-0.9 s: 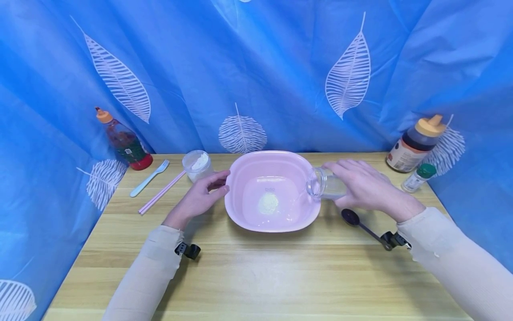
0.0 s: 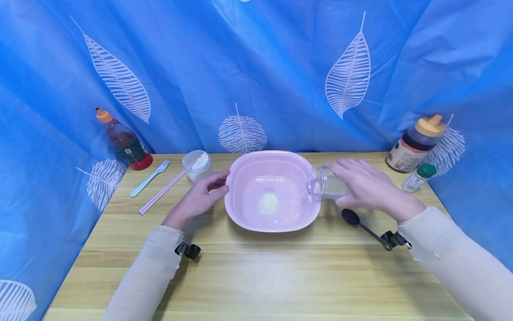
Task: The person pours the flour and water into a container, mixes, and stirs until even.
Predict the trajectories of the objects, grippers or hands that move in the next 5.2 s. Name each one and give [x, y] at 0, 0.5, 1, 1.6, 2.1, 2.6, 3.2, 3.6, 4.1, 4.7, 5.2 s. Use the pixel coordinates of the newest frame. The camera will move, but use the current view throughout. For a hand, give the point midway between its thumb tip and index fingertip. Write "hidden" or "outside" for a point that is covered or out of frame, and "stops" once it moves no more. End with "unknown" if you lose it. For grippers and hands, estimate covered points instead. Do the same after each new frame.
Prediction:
clear plastic cup: [334, 184] [335, 184] [335, 183] [340, 179] [355, 172] [368, 167] [379, 164] [377, 163] stops
right hand: [332, 184] [332, 184] [332, 184] [334, 178] [348, 168] [363, 161] [378, 152] [377, 152] [377, 151] [389, 169] [393, 194]

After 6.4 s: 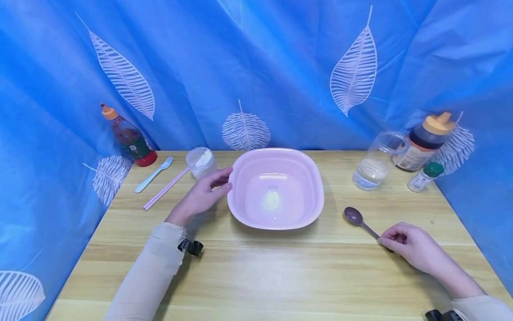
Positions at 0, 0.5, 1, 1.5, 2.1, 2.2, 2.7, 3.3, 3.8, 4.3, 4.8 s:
brown plastic spoon: [367, 227] [362, 229] [368, 217] [370, 200] [341, 185] [335, 185] [305, 187] [289, 201] [282, 203] [283, 189] [295, 184]
right hand: [384, 242] [380, 242] [387, 230] [391, 212] [364, 196] [356, 195] [326, 188] [301, 196] [290, 198] [291, 186] [301, 182]

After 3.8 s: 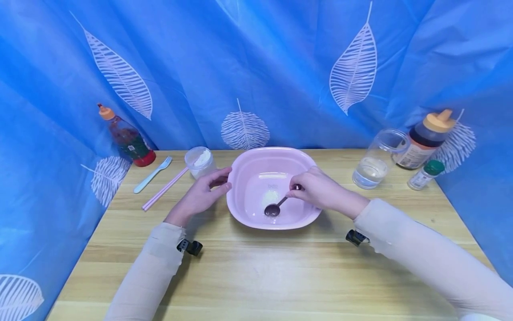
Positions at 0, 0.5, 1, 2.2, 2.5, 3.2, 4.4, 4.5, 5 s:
brown plastic spoon: [281, 202] [283, 188] [294, 184] [284, 189] [282, 182] [280, 195] [281, 186] [281, 187] [285, 195]
right hand: [290, 197] [291, 185] [301, 182] [291, 185] [289, 179] [289, 193] [289, 186] [289, 187] [293, 192]

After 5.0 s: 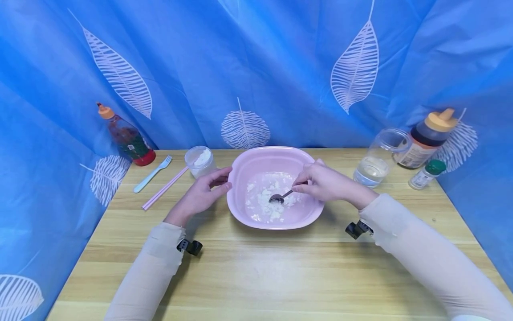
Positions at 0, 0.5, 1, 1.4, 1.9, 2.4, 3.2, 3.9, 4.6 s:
brown plastic spoon: [286, 194] [274, 190] [277, 181] [264, 192] [278, 181] [271, 182] [290, 185] [276, 186] [283, 192]
right hand: [293, 192] [282, 189] [285, 180] [273, 191] [282, 181] [278, 183] [297, 182] [285, 186] [292, 188]

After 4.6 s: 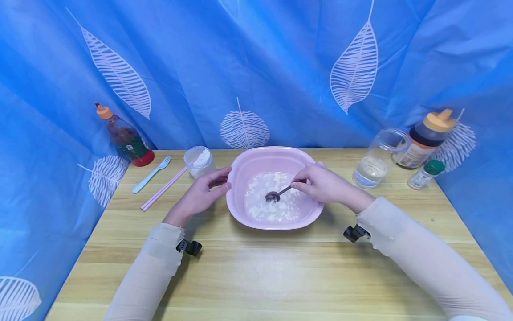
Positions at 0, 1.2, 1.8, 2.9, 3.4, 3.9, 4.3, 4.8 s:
brown plastic spoon: [283, 192] [298, 187] [276, 194] [296, 178] [272, 188] [271, 198] [274, 183] [273, 180]
right hand: [292, 188] [306, 183] [286, 192] [305, 178] [282, 188] [283, 195] [285, 184] [281, 183]

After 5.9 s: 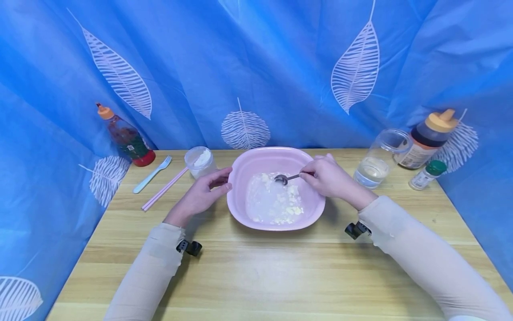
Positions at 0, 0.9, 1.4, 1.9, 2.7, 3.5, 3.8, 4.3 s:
brown plastic spoon: [292, 177] [270, 192] [275, 180] [280, 178] [284, 195] [285, 187] [287, 197] [273, 193]
right hand: [300, 178] [281, 192] [284, 182] [285, 180] [294, 193] [296, 185] [296, 192] [283, 191]

